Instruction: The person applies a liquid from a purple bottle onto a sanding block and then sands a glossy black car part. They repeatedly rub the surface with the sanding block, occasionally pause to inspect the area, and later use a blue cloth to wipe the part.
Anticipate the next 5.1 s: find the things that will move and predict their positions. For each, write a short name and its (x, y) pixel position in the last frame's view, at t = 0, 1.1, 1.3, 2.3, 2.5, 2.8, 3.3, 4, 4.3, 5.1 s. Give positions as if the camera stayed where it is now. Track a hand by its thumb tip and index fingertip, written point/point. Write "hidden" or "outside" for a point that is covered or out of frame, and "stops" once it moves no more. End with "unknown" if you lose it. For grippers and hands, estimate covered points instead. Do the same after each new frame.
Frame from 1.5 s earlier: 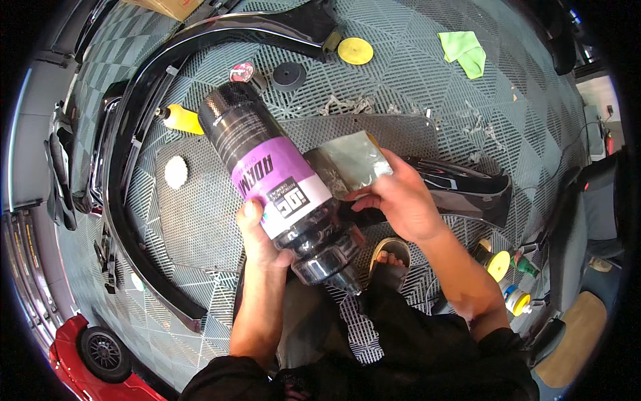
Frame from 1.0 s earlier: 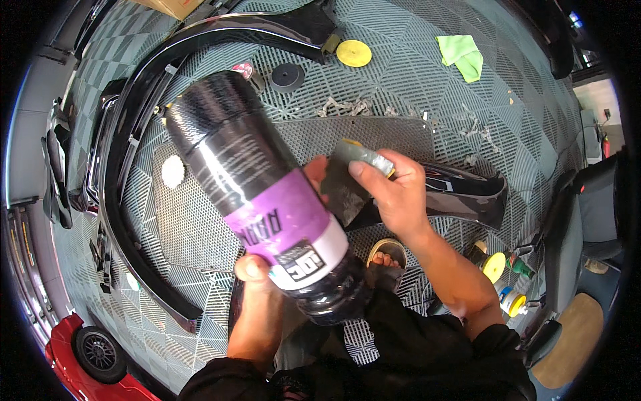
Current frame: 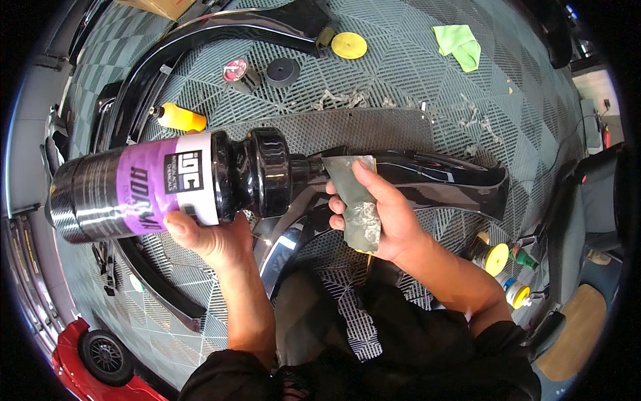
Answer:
black bottle with purple label: (175, 185) (177, 189) (177, 189) (166, 230) (175, 232) (168, 235) stops
gray sandpaper-wrapped sanding block: (357, 203) (343, 205) (343, 206) (370, 206) (377, 206) (358, 173) (345, 153) (310, 115) stops
right hand: (360, 163)/(335, 170) (347, 158)/(324, 176) (345, 160)/(322, 177) (369, 177)/(345, 182) (371, 176)/(351, 187) (342, 151)/(337, 167) (330, 141)/(333, 155) (300, 98)/(293, 114) stops

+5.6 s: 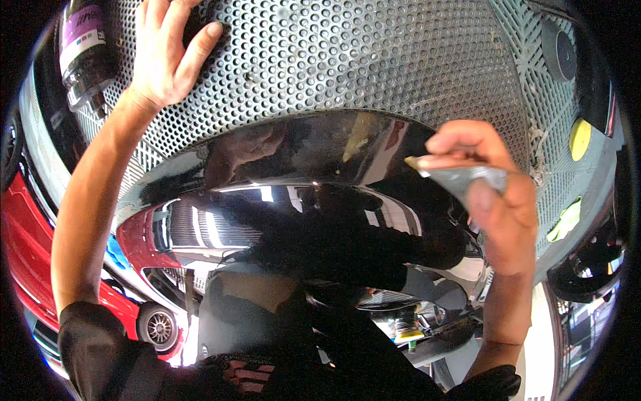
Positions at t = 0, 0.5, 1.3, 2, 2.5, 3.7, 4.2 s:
gray sandpaper-wrapped sanding block: (461, 181) (401, 194) (398, 190) (404, 204) (409, 208) (402, 201) (393, 204)
left hand: (216, 34)/outside (221, 37)/outside (220, 41)/outside (222, 40)/outside (228, 40)/outside stops
right hand: (485, 195)/(434, 165) (394, 215)/(379, 172) (382, 219)/(368, 179) (399, 229)/(376, 186) (403, 237)/(379, 193) (395, 230)/(373, 188) (393, 235)/(364, 192)

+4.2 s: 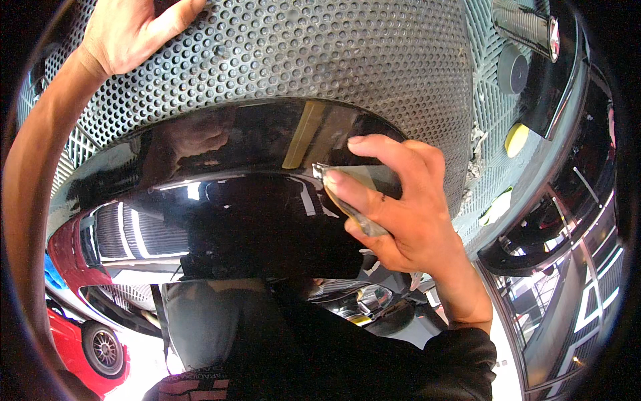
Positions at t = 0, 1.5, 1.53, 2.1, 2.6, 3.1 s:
gray sandpaper-wrapped sanding block: (362, 194) (383, 199) (380, 198) (357, 193) (377, 192) (375, 193)
right hand: (358, 225)/(336, 183) (368, 230)/(348, 188) (368, 230)/(349, 188) (356, 227)/(329, 184) (370, 225)/(345, 183) (368, 222)/(341, 182)

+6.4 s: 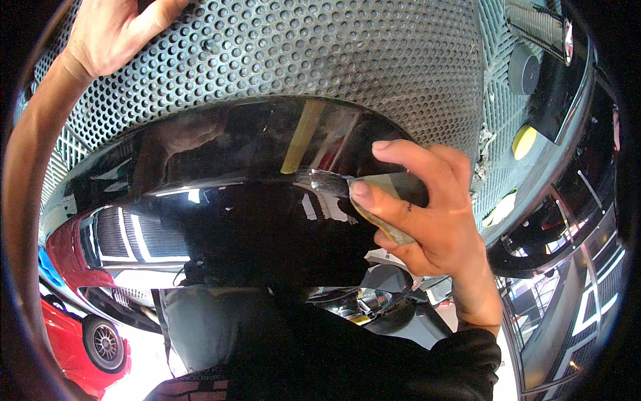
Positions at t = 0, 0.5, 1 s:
right hand: (380, 234)/(358, 195) (377, 236)/(352, 193) (367, 231)/(332, 189)

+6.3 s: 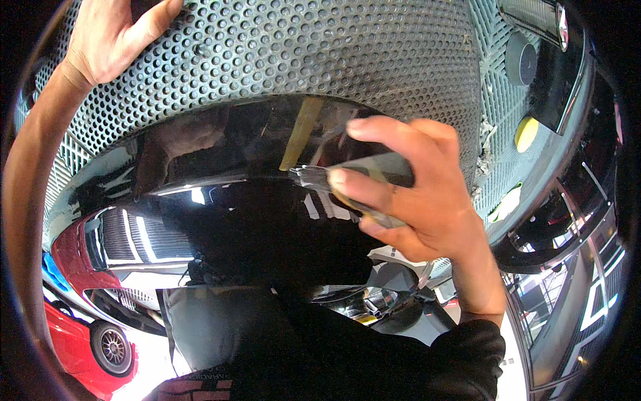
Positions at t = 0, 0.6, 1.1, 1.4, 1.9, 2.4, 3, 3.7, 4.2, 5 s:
gray sandpaper-wrapped sanding block: (373, 186) (363, 189) (383, 195) (355, 190) (381, 197) (368, 188) (354, 192) (331, 202) (353, 202) (357, 200)
right hand: (370, 223)/(340, 185) (366, 225)/(332, 187) (376, 225)/(345, 188) (361, 223)/(322, 189) (377, 228)/(346, 193) (365, 228)/(335, 187) (360, 228)/(336, 188) (347, 229)/(322, 193) (357, 228)/(336, 192) (359, 231)/(331, 194)

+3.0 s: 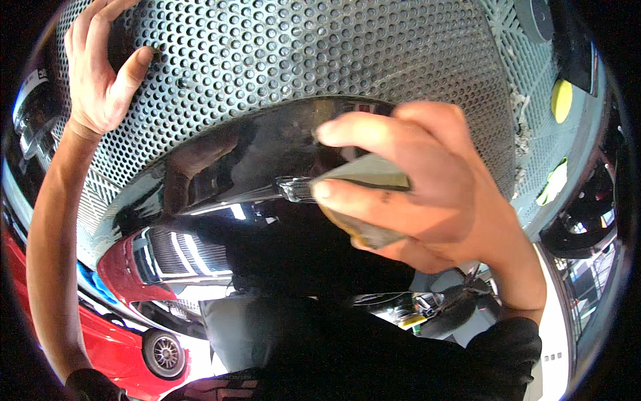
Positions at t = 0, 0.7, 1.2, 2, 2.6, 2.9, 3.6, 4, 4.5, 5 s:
gray sandpaper-wrapped sanding block: (365, 197) (341, 211) (366, 209) (370, 205) (374, 208) (396, 210) (345, 216) (394, 212) (377, 213) (392, 212)
right hand: (378, 235)/(339, 197) (364, 237)/(324, 204) (376, 235)/(339, 201) (380, 238)/(333, 204) (382, 236)/(345, 207) (394, 239)/(357, 207) (361, 244)/(311, 211) (395, 241)/(362, 210) (387, 252)/(338, 212) (393, 252)/(351, 211)

